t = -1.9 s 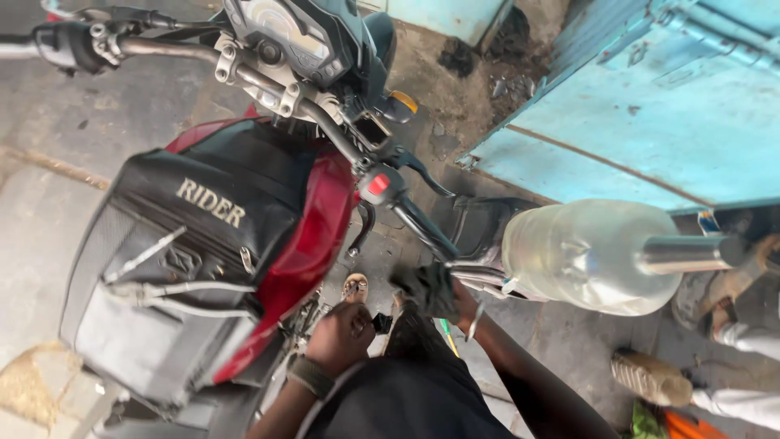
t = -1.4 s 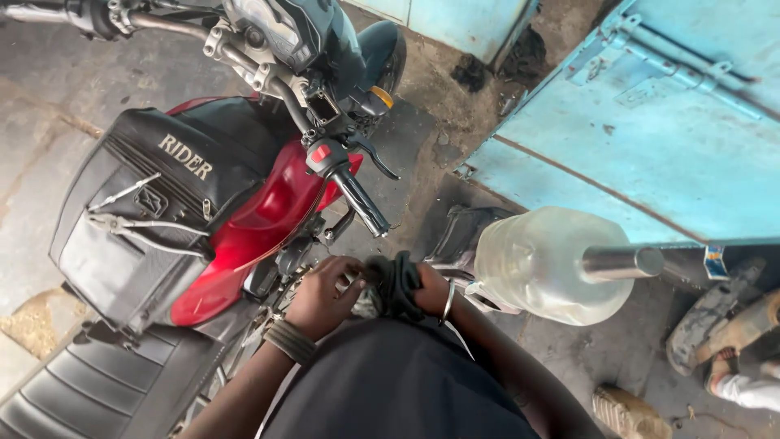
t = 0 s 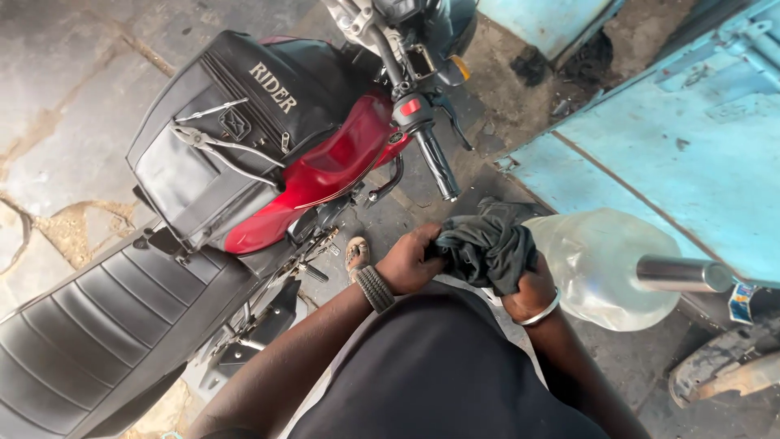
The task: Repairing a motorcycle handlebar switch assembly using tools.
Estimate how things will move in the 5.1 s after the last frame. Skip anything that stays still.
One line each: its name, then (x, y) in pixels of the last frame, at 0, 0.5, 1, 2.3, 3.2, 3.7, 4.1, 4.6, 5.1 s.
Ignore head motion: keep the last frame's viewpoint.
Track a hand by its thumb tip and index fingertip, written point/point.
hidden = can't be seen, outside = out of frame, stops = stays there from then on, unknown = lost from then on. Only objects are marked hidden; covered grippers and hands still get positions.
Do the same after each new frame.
dark grey-green rag: (485, 248) (485, 244) (508, 247) (508, 265) (462, 236) (407, 219) (411, 225) (406, 233) (404, 223)
small black rubber reservoir diaphragm: hidden (451, 250) (480, 246) (472, 260) (386, 192) (365, 196) (369, 210) (363, 204) (361, 195)
left hand: (443, 261)/(452, 243) (443, 257)/(430, 244) (467, 252)/(472, 244) (455, 250)/(466, 251) (368, 204)/(367, 197) (350, 202)/(360, 203) (361, 222)/(365, 220) (348, 205)/(353, 211) (348, 200)/(347, 207)
right hand: (506, 246)/(485, 226) (496, 251)/(489, 238) (486, 271)/(480, 256) (493, 270)/(495, 238) (448, 217)/(456, 204) (349, 225)/(373, 200) (349, 216)/(377, 191) (357, 215)/(375, 192) (365, 200)/(379, 193)

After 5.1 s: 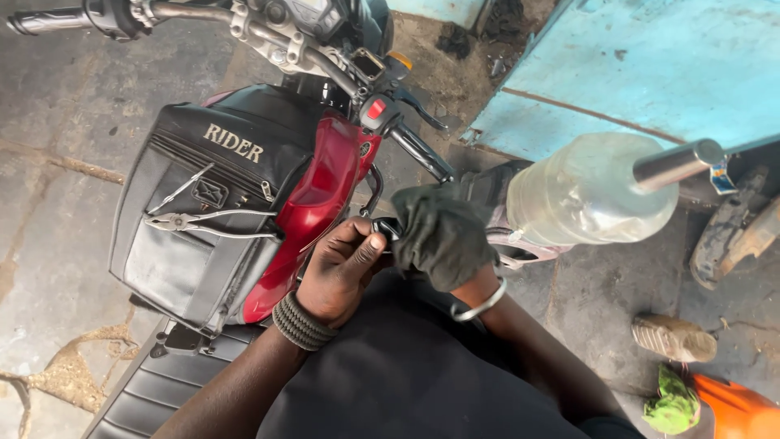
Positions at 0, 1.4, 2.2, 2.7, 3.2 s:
dark grey-green rag: (439, 235) (431, 247) (434, 247) (411, 221) (380, 215)
small black rubber reservoir diaphragm: (386, 229) (395, 234) hidden hidden (334, 229)
left hand: (378, 238)/(379, 245) (371, 235)/(395, 235) (394, 263)/(401, 248) (371, 252)/(360, 241) (342, 238)/(333, 230)
right hand: (396, 231)/(404, 220) (391, 237)/(386, 211) (403, 233)/(407, 223) (381, 224)/(376, 209) (370, 228)/(365, 216)

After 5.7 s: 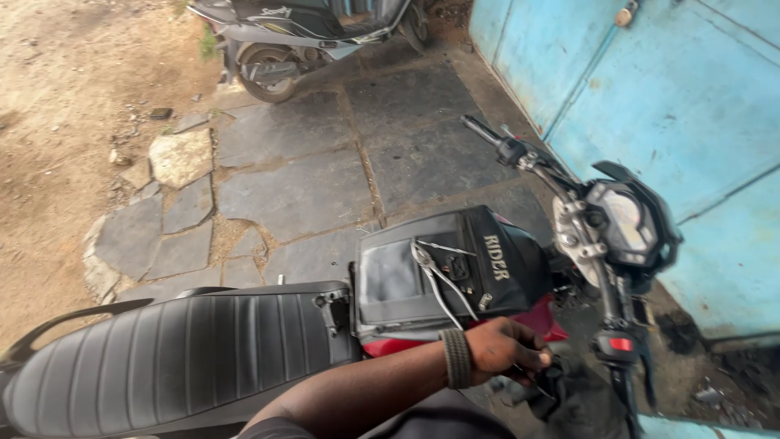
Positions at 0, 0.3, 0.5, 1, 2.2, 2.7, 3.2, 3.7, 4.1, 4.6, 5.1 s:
dark grey-green rag: hidden (569, 400) (570, 406) (639, 428) hidden hidden (604, 378) (598, 410) (605, 415) (624, 412) (592, 409)
small black rubber reservoir diaphragm: (551, 362) (560, 373) (568, 367) (591, 347) hidden hidden hidden (580, 370) (585, 375) (573, 380) (567, 386)
left hand: (550, 360)/(548, 362) (553, 358)/(555, 360) (552, 347)/(556, 350) (573, 334)/(582, 344) (565, 330)/(561, 333) (572, 357)/(560, 347) (571, 342)/(568, 341) (570, 366)/(576, 361) (571, 382)/(585, 372) (566, 375)/(571, 373) (560, 388)/(563, 383)

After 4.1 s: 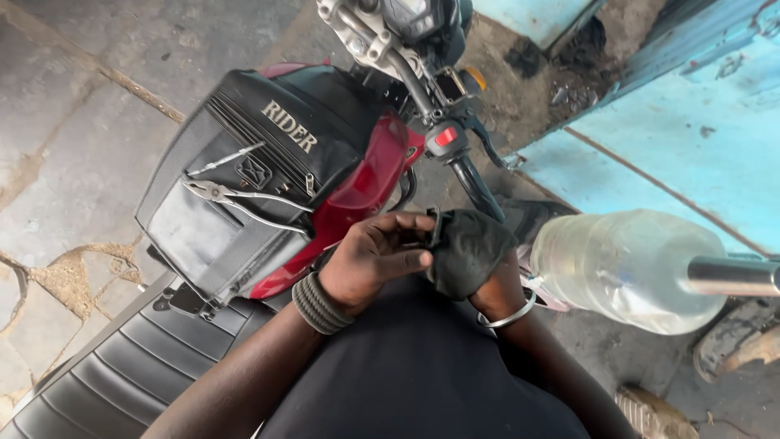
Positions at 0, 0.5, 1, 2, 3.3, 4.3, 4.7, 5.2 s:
dark grey-green rag: (468, 251) (481, 235) (458, 252) (446, 257) (458, 243) (433, 258) (423, 277) (429, 282)
small black rubber reservoir diaphragm: (434, 230) (423, 248) (422, 257) (430, 276) (420, 252) (408, 238) (362, 228) (350, 240)
left hand: (423, 251)/(431, 229) (414, 250)/(419, 242) (417, 264)/(417, 257) (412, 269)/(413, 268) (411, 245)/(420, 243) (396, 231)/(404, 237) (347, 218)/(353, 223) (336, 251)/(334, 221)
right hand: (434, 246)/(434, 230) (441, 243)/(440, 235) (432, 279)/(433, 239) (423, 269)/(434, 236) (429, 248)/(436, 198) (393, 260)/(417, 219) (420, 276)/(427, 256) (443, 273)/(447, 271)

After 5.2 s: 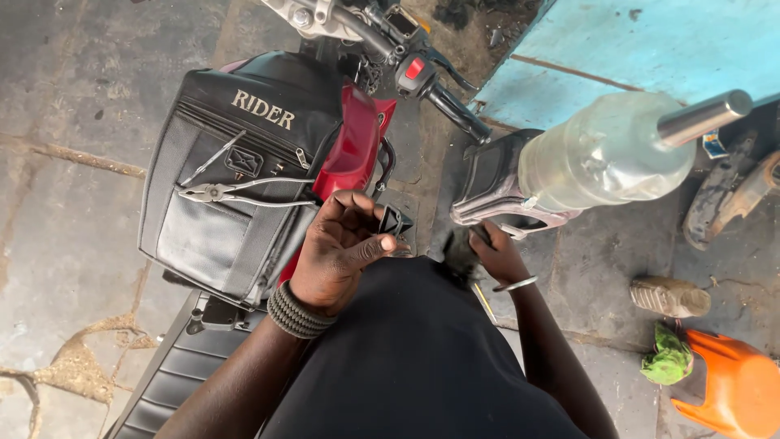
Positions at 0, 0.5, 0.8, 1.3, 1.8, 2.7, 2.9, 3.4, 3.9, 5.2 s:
dark grey-green rag: (459, 252) (439, 246) (418, 260) (395, 261) (279, 241) (283, 221) stops
small black rubber reservoir diaphragm: (394, 224) (245, 252) (249, 269) (254, 295) (259, 318) (425, 298) (439, 307) (452, 313) (460, 315) (413, 243)
left hand: (385, 237)/(373, 212) (271, 258)/(267, 258) (208, 321)/(199, 327) (327, 396)/(333, 383) (263, 326)/(253, 295) (401, 322)/(402, 300) (407, 357)/(421, 322) (417, 357)/(434, 320) (428, 363)/(445, 326) (393, 251)/(394, 238)
right hand: (468, 240)/(470, 239) (442, 228)/(449, 222) (421, 249)/(427, 239) (390, 252)/(391, 237) (340, 262)/(331, 240) (425, 293)/(427, 253) (432, 300)/(440, 271) (436, 305)/(440, 283) (436, 308)/(454, 282) (421, 258)/(408, 217)

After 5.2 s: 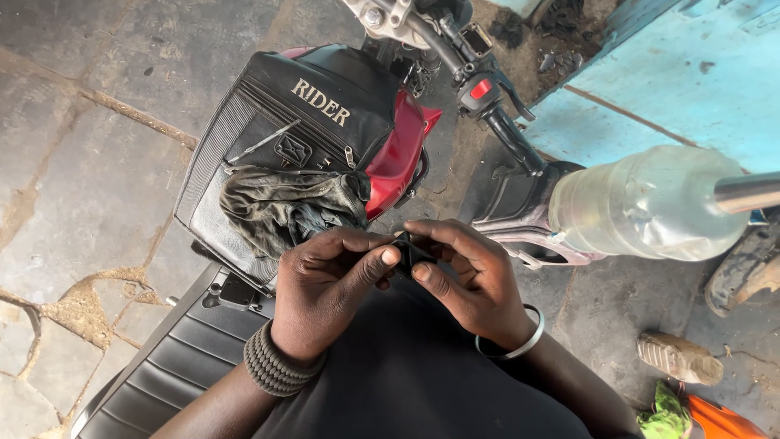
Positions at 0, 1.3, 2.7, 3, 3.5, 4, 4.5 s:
small black rubber reservoir diaphragm: (411, 254) (420, 272) (426, 299) (422, 296) (422, 289) (424, 284) (422, 269)
left hand: (390, 259)/(392, 246) (402, 284)/(410, 267) (407, 309)/(412, 298) (398, 303)/(398, 288) (398, 296)/(406, 281) (403, 294)/(410, 258) (407, 299)/(411, 262)
right hand: (417, 270)/(410, 227) (424, 287)/(428, 262) (433, 326)/(442, 298) (418, 342)/(436, 308) (414, 322)/(432, 293) (431, 303)/(444, 277) (428, 290)/(439, 273)

